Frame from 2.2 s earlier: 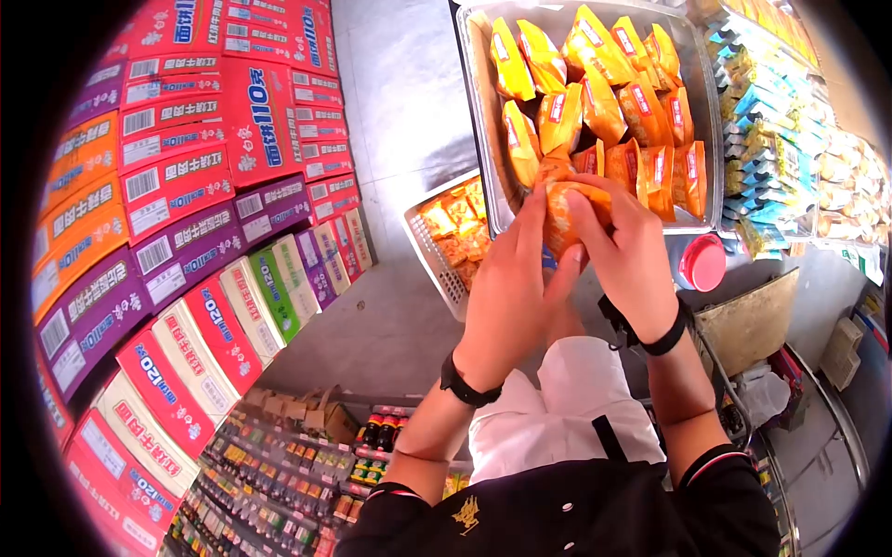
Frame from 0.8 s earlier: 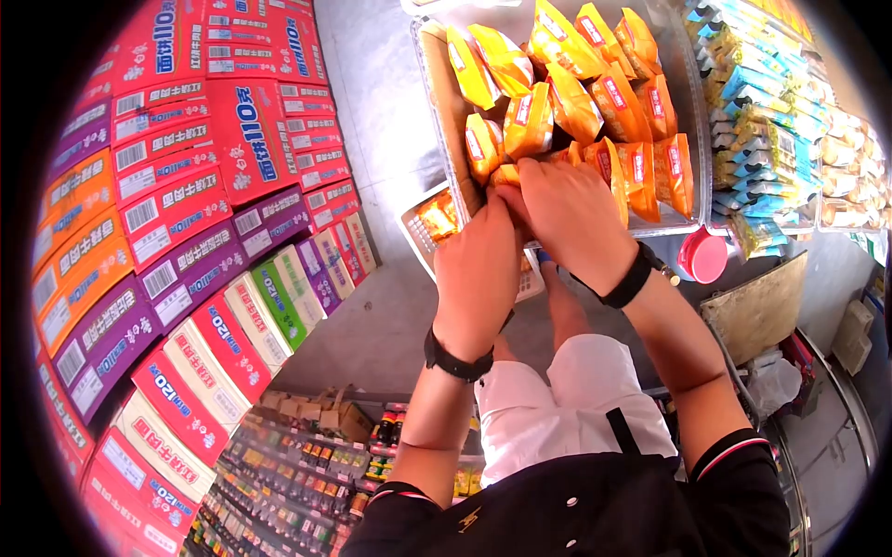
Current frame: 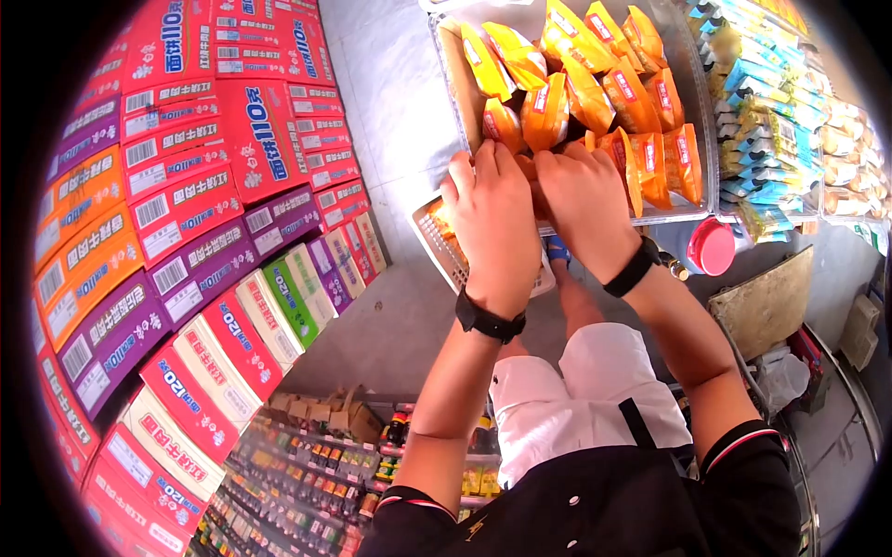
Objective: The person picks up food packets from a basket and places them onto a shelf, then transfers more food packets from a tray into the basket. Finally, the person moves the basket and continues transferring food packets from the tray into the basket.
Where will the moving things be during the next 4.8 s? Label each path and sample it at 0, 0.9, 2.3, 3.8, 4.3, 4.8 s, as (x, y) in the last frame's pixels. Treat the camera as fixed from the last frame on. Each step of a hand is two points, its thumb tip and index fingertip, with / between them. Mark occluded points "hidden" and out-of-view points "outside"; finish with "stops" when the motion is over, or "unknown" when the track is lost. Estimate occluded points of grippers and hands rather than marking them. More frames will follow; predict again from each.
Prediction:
left hand: (511, 187)/(502, 154) (561, 196)/(576, 126) unknown
right hand: (552, 184)/(551, 181) (626, 201)/(623, 158) unknown

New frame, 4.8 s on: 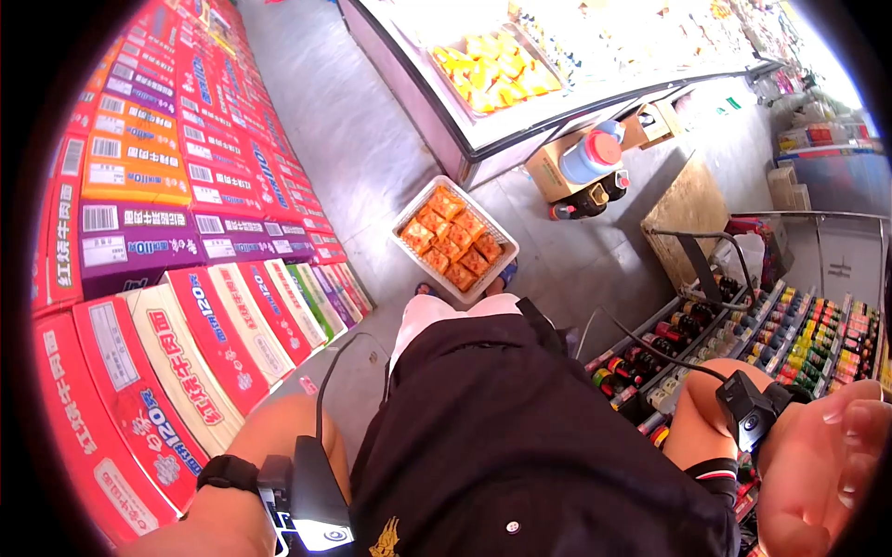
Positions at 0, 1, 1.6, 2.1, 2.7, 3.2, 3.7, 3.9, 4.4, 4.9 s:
orange snack packet: hidden hidden hidden hidden hidden (427, 241) (427, 231) (422, 217) (449, 150) (486, 93)
right hand: (830, 484)/(816, 469) (829, 441)/(828, 413) (702, 141)/(696, 135) (508, 200)/(507, 202) (434, 233)/(437, 238) (428, 241)/(428, 239) (431, 223)/(437, 223) (430, 212)/(435, 209) (456, 167)/(472, 142) (506, 98)/(513, 83)

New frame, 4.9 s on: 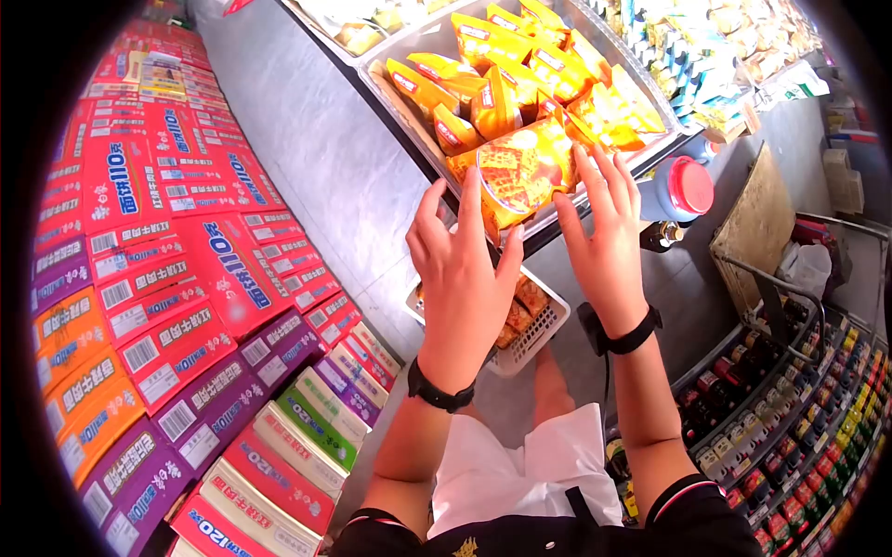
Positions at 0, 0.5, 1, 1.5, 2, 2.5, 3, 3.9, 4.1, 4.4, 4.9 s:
orange snack packet: (516, 170) (530, 154) (532, 166) stops
orange snack packet: hidden hidden hidden hidden hidden (467, 301) (453, 300) (630, 222) (639, 123) (624, 115) (628, 117)
left hand: (509, 236)/(473, 172) (550, 238)/(526, 163) (519, 261)/(499, 204) (445, 341)/(441, 334) (455, 293)/(447, 280) (451, 289)/(438, 275) (443, 311)/(432, 298) (622, 306)/(613, 254) (669, 218)/(661, 148) (636, 235)/(650, 170) (449, 413)/(441, 399)
right hand: (567, 198)/(582, 154) (553, 206)/(565, 154) (582, 227)/(574, 209) (471, 321)/(471, 319) (463, 290)/(467, 287) (478, 302)/(480, 290) (464, 295)/(469, 302) (647, 253)/(669, 209) (688, 163)/(720, 119) (660, 162)/(677, 115) (697, 381)/(707, 355)

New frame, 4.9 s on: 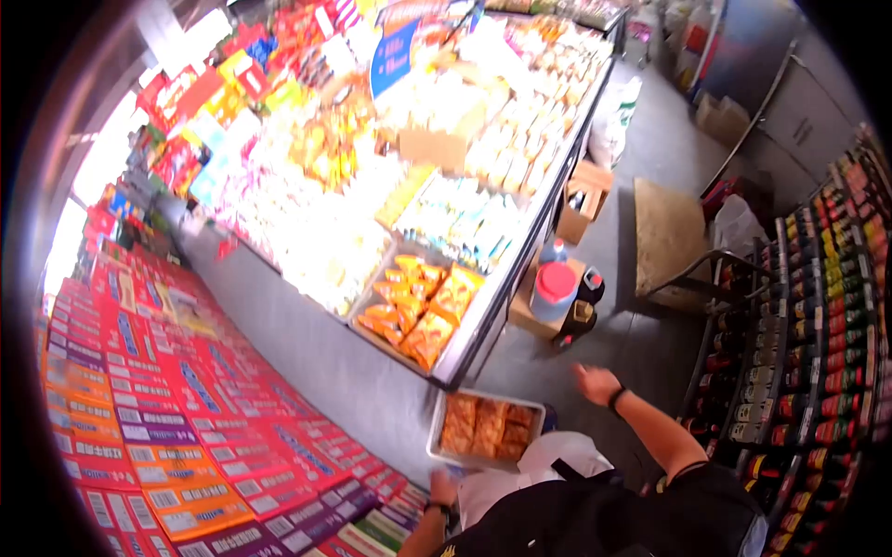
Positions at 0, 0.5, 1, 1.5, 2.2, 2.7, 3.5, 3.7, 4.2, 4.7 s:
left hand: (455, 475)/(450, 471) (421, 478)/(420, 478) (437, 470)/(437, 473) (432, 527)/(432, 530) (429, 484)/(430, 490) (428, 499)/(431, 503) (431, 487)/(432, 492) (429, 489)/(431, 494) (433, 482)/(437, 489) (433, 481)/(436, 481)
right hand: (580, 384)/(577, 368) (606, 480)/(608, 479) (594, 440)/(593, 445) (596, 443)/(596, 438) (604, 459)/(603, 454) (601, 460)/(599, 461) (601, 452)/(599, 455) stops

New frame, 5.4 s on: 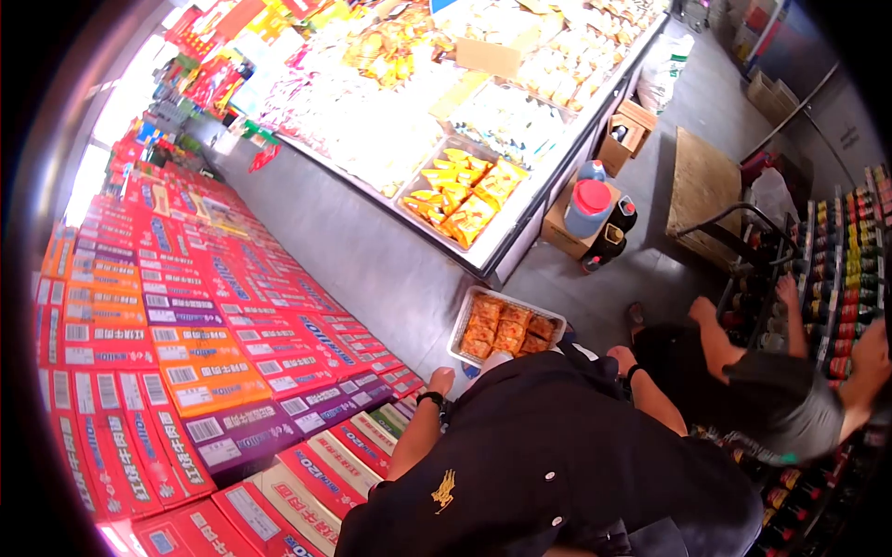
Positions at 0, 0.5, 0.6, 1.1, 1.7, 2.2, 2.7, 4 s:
white plastic basket: (507, 330) (507, 330) (507, 330) (507, 330) (507, 330) (508, 326) (508, 326) (630, 249)
left hand: (451, 370)/(452, 376) (452, 373)/(453, 380) (451, 375)/(452, 382) (442, 382)/(444, 383) (454, 357)/(451, 353) (463, 333)/(452, 324) (461, 332)/(457, 326) (557, 267)/(559, 273)
right hand: (606, 355)/(606, 357) (600, 345)/(601, 345) (599, 348)/(601, 349) (598, 348)/(597, 352) (574, 357)/(576, 359) (549, 349)/(554, 347) (551, 345)/(554, 342) (698, 247)/(700, 250)

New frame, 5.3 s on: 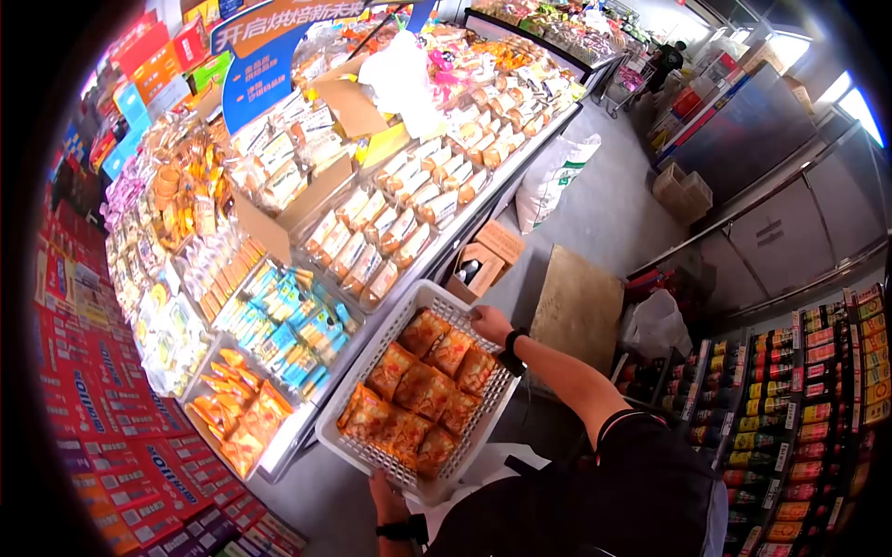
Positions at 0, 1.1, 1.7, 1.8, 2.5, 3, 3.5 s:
left hand: (381, 468)/(382, 467) (378, 459)/(376, 456) (376, 455)/(375, 453) (382, 459)/(379, 454) (377, 454)/(381, 455) (378, 455)/(382, 454) (361, 450)/(365, 452)
right hand: (471, 319)/(475, 317) (462, 306)/(464, 303) (461, 308)/(464, 305) (464, 310)/(468, 307) (480, 326)/(483, 314) (514, 356)/(525, 344) (508, 365)/(509, 368)

